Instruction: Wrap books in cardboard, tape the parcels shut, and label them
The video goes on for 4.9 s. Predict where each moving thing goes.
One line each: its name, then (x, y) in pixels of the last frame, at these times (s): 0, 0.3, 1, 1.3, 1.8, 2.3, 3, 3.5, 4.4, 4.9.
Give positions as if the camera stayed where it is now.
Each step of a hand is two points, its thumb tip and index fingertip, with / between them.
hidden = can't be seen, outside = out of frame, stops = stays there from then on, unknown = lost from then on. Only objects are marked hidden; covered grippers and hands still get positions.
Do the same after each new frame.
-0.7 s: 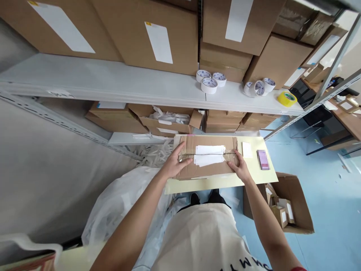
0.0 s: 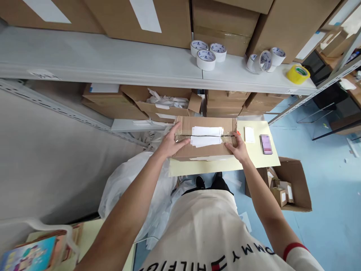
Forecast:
brown cardboard box: (205, 138) (206, 137) (202, 148) (202, 146) (197, 145) (197, 144) (204, 147) (195, 153) (193, 150) (201, 149)
orange and blue tape dispenser: (237, 135) (237, 135) (237, 135) (237, 135) (245, 136) (248, 143) (247, 137) (207, 133) (203, 130) (204, 134)
left hand: (189, 138)/(181, 121) (191, 136)/(181, 119) (189, 148)/(178, 133) (208, 156)/(204, 138) (214, 157)/(208, 138) (216, 156)/(206, 137) (196, 152)/(188, 139) (186, 134)/(191, 130) (163, 133)/(161, 139) (173, 146)/(175, 147)

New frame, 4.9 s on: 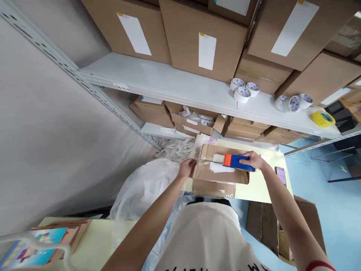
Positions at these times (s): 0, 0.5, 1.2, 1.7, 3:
brown cardboard box: (220, 170) (222, 170) (226, 167) (225, 165) (224, 162)
orange and blue tape dispenser: (239, 162) (240, 163) (265, 164) (264, 165) (273, 169)
left hand: (196, 161)/(196, 163) (210, 173)/(202, 151) (211, 181)/(206, 152) (235, 184)/(228, 155) (250, 182)/(251, 167)
right hand: (239, 163)/(236, 160) (240, 163)/(236, 159) (262, 165)/(258, 162) (262, 166)/(257, 163) (268, 169)/(264, 167)

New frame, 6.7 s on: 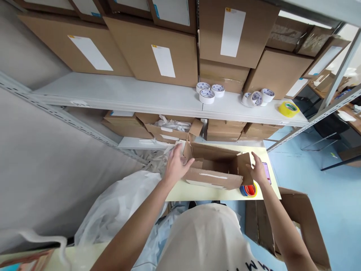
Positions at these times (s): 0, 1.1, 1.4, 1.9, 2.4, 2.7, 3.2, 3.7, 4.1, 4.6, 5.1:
brown cardboard box: (214, 167) (213, 169) (213, 176) (225, 173) (223, 171) (224, 170) (227, 174) (221, 175) (219, 175) (219, 175) (220, 171)
pink book in white wrapping: (179, 147) (179, 147) (179, 147) (179, 147) (179, 153) (180, 152) (158, 155) (221, 145) (242, 169) (236, 173) (258, 169)
left hand: (192, 158)/(184, 144) (188, 184)/(185, 157) (192, 199)/(189, 163) (197, 198)/(196, 169) (181, 163)/(172, 160) (183, 165)/(173, 160) (153, 170)/(146, 166) (186, 154)/(180, 147) (211, 166)/(213, 160) (218, 176)/(218, 164) (175, 161)/(178, 158)
right hand: (247, 162)/(250, 152) (228, 174)/(229, 155) (224, 165)/(229, 151) (197, 205)/(188, 174) (198, 196)/(194, 182) (198, 196)/(194, 182) (196, 202)/(190, 173) (237, 192)/(249, 171) (235, 191)/(247, 170) (235, 192)/(246, 170) (261, 174)/(262, 169)

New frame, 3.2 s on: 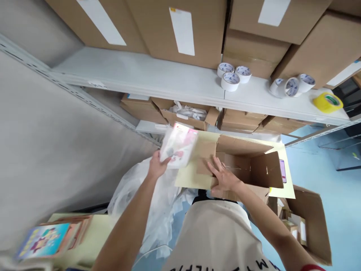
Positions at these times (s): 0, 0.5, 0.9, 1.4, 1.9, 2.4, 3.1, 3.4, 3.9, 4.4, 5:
brown cardboard box: (244, 169) (237, 168) (235, 168) (234, 168) (236, 164) (237, 162) (237, 159) (237, 160) (236, 163) (231, 160) (229, 159)
pink book in white wrapping: (179, 145) (272, 153) (290, 181) (268, 177) (316, 188) (316, 188) (316, 188) (316, 188) hidden hidden hidden
left hand: (171, 157)/(164, 153) (208, 148)/(202, 139) (230, 160)/(232, 154) (233, 170)/(234, 157) (194, 152)/(195, 148) (227, 178)/(223, 166) (223, 164)/(217, 152) (223, 161)/(220, 154) (216, 161)/(213, 158) (213, 157)/(209, 151) (224, 177)/(219, 151)
right hand: (212, 192)/(207, 164) (252, 187)/(266, 167) (250, 186)/(264, 167) (250, 187)/(263, 166) (281, 174)/(280, 166) (265, 184)/(258, 174) (262, 173)/(262, 165) (261, 163)/(268, 148) (260, 160)/(256, 158) (254, 159)/(253, 153) (261, 163)/(258, 159)

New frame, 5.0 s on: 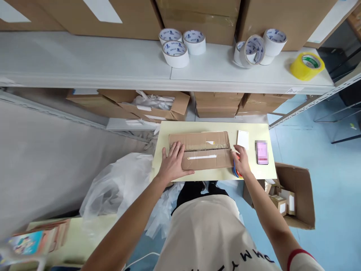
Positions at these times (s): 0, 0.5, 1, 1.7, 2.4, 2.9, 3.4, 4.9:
orange and blue tape dispenser: (237, 169) (241, 164) (233, 149) (198, 147) (196, 154) (209, 151) (210, 152) (242, 146)
left hand: (194, 171)/(186, 145) (189, 172)/(189, 141) (189, 172)/(191, 141) (189, 159)/(187, 141) (170, 149)/(171, 152) (170, 152)/(171, 155) (175, 155)/(170, 142) (223, 174)/(223, 144)
right hand: (234, 152)/(233, 147) (234, 171)/(237, 169) (246, 146)/(244, 155) (204, 139)/(216, 145) (202, 147)/(217, 149) (214, 146)/(224, 149) (215, 147)/(226, 151) (243, 143)/(251, 147)

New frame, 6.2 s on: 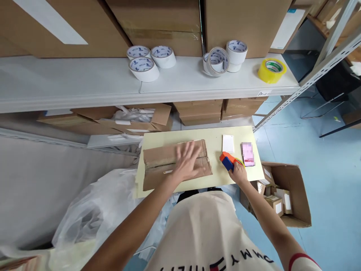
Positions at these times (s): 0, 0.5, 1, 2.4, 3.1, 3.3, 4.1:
brown cardboard box: (177, 163) (176, 164) (176, 165) (162, 160) (171, 158) (176, 157) (204, 153)
orange and blue tape dispenser: (231, 162) (230, 165) (230, 167) (230, 167) (230, 166) (226, 171) (213, 186)
right hand: (231, 168)/(233, 165) (225, 177)/(226, 162) (198, 177)/(202, 154) (189, 171)/(194, 161) (224, 173)/(227, 170) (225, 176)/(225, 175) (213, 182)/(205, 191)

